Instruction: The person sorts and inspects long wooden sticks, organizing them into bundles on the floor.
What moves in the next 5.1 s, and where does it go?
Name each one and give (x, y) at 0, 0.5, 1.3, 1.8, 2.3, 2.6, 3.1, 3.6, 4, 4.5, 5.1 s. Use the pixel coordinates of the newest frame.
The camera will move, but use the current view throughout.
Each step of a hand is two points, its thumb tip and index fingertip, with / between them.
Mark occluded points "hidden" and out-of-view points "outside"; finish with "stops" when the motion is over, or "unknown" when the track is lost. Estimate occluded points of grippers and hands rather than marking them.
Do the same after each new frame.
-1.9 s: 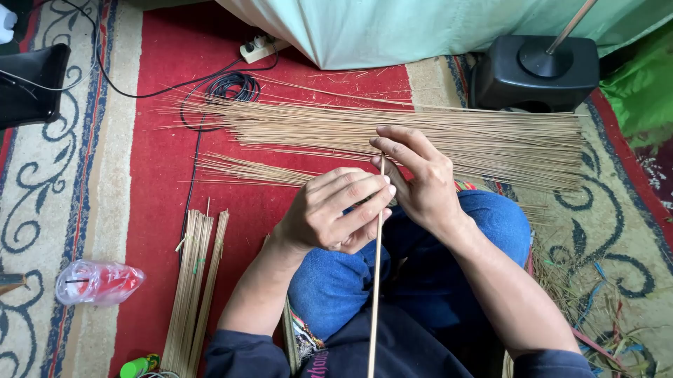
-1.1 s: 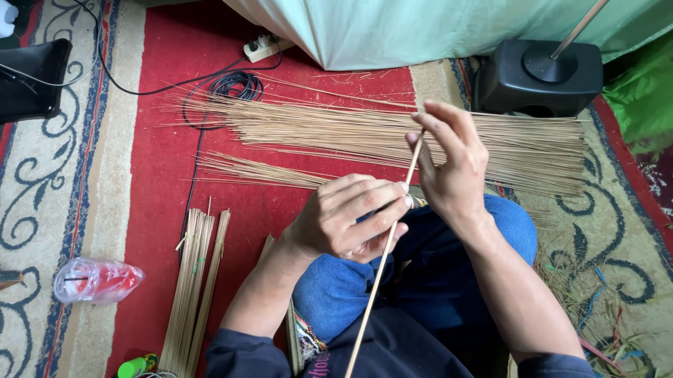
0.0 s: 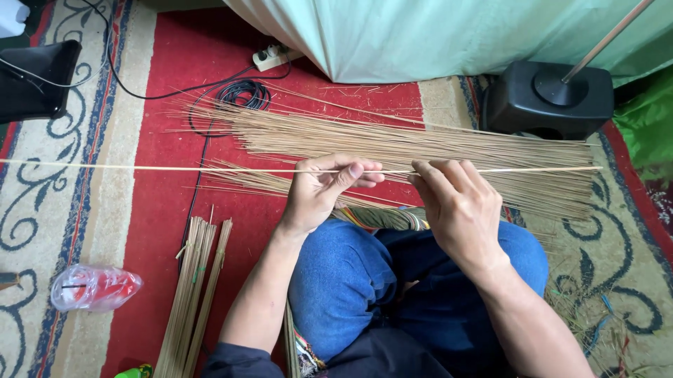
long thin wooden stick: (289, 171) (310, 161) (325, 149) (363, 157) (365, 173) (371, 172) (380, 184) (388, 181) (396, 175) (394, 167) (412, 174)
left hand: (361, 163)/(372, 163) (368, 161)/(378, 162) (382, 195)/(378, 172) (380, 178)/(372, 147) (355, 175)/(356, 166) (345, 172)/(350, 165) (374, 185)/(375, 181) (370, 181)/(378, 178) (355, 169)/(358, 164) (345, 167)/(347, 157) (349, 167)/(358, 161)
right hand: (414, 172)/(416, 164) (422, 165)/(424, 166) (415, 183)/(413, 179) (435, 175)/(448, 180) (448, 193)/(439, 185) (453, 192)/(441, 181) (423, 191)/(423, 186) (422, 191)/(430, 193) (439, 183)/(441, 180) (459, 178)/(456, 177) (422, 180)/(427, 177)

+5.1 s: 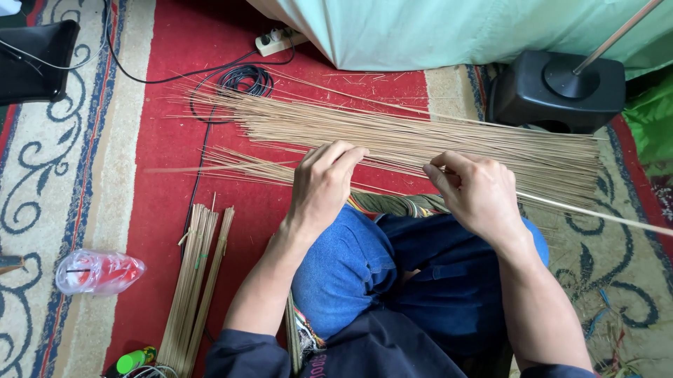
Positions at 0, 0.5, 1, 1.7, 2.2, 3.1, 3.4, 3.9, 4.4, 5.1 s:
long thin wooden stick: (421, 165) (429, 156) (443, 153) (444, 156) (421, 182) (425, 141) (413, 137) (403, 138) hidden hidden
left hand: (356, 157)/(366, 152) (329, 153)/(346, 142) (316, 158)/(334, 143) (309, 158)/(328, 144) (370, 182)/(379, 161) (358, 126)/(364, 127) (341, 124)/(348, 123) (338, 138)/(342, 135) (347, 123)/(349, 117) (360, 147)/(368, 138)
right hand: (431, 172)/(435, 169) (451, 167)/(453, 161) (465, 157)/(468, 158) (466, 162)/(468, 163) (438, 190)/(437, 190) (467, 155)/(465, 152) (465, 158)/(462, 155) (453, 158)/(451, 153) (440, 129)/(439, 124) (420, 146)/(417, 140)

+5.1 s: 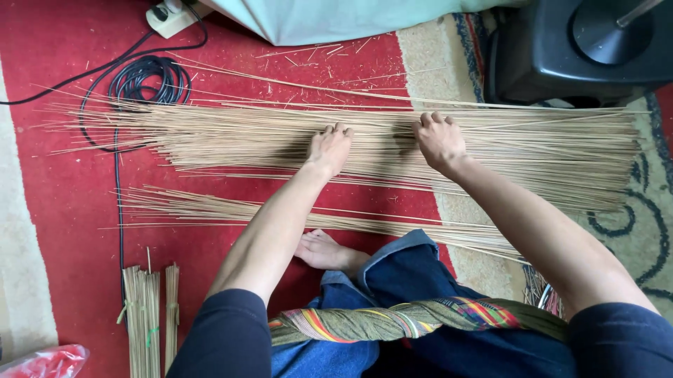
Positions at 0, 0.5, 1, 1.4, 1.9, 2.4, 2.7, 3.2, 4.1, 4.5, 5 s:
long thin wooden stick with curved tip: hidden hidden hidden hidden (409, 186) (396, 197) (378, 186) (374, 187) (372, 187) (371, 196) (364, 200)
left hand: (336, 151)/(347, 133) (334, 144)/(340, 139) (335, 151)/(342, 145) (331, 162)/(341, 156) (340, 191)/(356, 182) (346, 196)/(356, 191) (308, 187)/(321, 179) (290, 178)/(302, 173) (278, 187)/(286, 174) (348, 199)/(352, 192) (322, 199)/(321, 187)
right hand: (426, 140)/(421, 129) (435, 145)/(430, 137) (416, 163)/(420, 157) (417, 170)/(426, 170) (397, 193)/(391, 188) (393, 196)/(386, 189) (406, 192)/(396, 186) (413, 195)/(404, 189) (422, 179)/(422, 181) (394, 210)/(392, 204) (394, 211)/(392, 206)

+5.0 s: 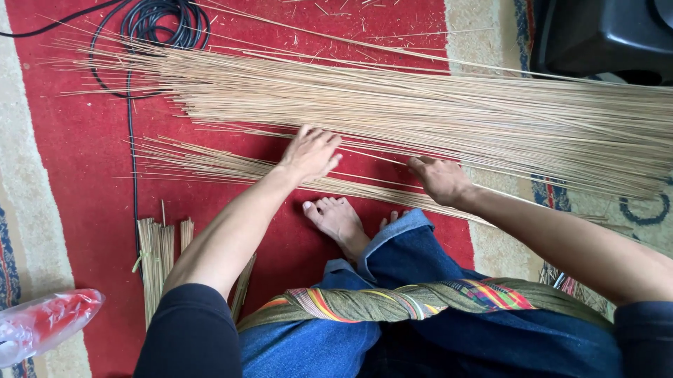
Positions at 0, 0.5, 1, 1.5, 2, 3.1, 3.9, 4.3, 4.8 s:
long thin wooden stick with curved tip: (384, 160) (374, 168) (360, 179) (474, 235) stops
long thin wooden stick: hidden hidden hidden hidden hidden hidden hidden (433, 133) (424, 158)
left hand: (337, 154)/(337, 142) (328, 166)/(340, 160) (307, 176)/(308, 164) (373, 281)/(368, 265) (366, 251)/(374, 221) (408, 199)/(400, 197) (412, 203)/(409, 194) (387, 163)/(386, 140) (366, 165)/(368, 147)
right hand: (415, 173)/(413, 168) (407, 185)/(405, 174) (422, 200)/(408, 189) (413, 261)/(419, 235) (472, 250)/(453, 204) (410, 252)/(419, 256) (442, 190)/(443, 175) (454, 171)/(459, 163) (457, 175)/(459, 170)

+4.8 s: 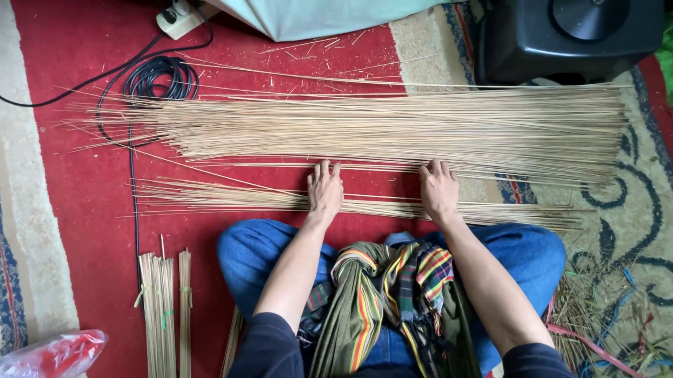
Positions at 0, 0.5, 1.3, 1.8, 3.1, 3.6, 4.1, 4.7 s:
long thin wooden stick with curved tip: (352, 195) (352, 195) (352, 195) (308, 209) (342, 208) (342, 203) (341, 177) (357, 186)
long thin wooden stick: (389, 168) (383, 162) (360, 182) hidden hidden hidden hidden hidden
left hand: (339, 182)/(337, 165) (336, 165)/(335, 160) (303, 199)/(300, 178) (284, 186)/(293, 187) (326, 199)/(330, 195) (326, 193)/(327, 191) (306, 170)/(302, 164) (335, 180)/(331, 178)
right hand: (421, 179)/(422, 175) (432, 170)/(433, 169) (412, 188)/(414, 187) (393, 211)/(401, 193) (410, 206)/(408, 198) (412, 201)/(411, 193) (421, 189)/(421, 184) (393, 193)/(397, 187)

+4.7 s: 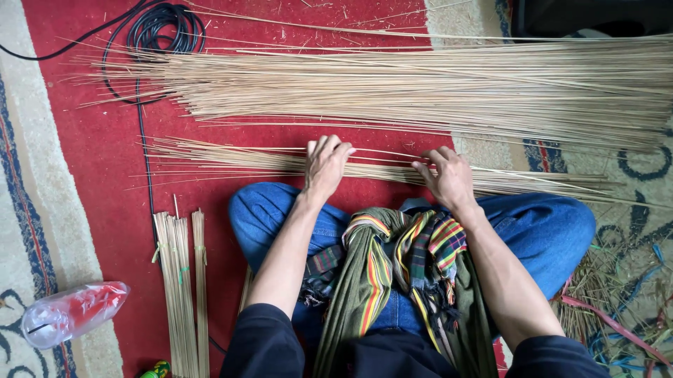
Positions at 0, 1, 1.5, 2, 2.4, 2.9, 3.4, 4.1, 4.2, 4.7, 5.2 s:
long thin wooden stick with curved tip: (384, 152) (391, 139) (386, 153) (385, 157) (396, 157) hidden hidden hidden hidden hidden hidden
left hand: (354, 150)/(350, 148) (320, 155)/(331, 138) (328, 151)/(333, 139) (337, 162)/(344, 159) (360, 164)/(363, 154) (455, 125)/(466, 106) (439, 118)/(458, 87) (429, 100)/(439, 91) (431, 102)/(433, 96) (436, 117)/(446, 114) (366, 140)/(369, 137)
right hand: (416, 166)/(421, 159) (444, 148)/(444, 145) (432, 162)/(429, 159) (422, 171)/(422, 166) (440, 158)/(443, 150) (506, 116)/(519, 103) (508, 115)/(509, 112) (518, 169)/(513, 169) (516, 167)/(522, 160) (506, 136)/(518, 117) (481, 137)/(485, 135)

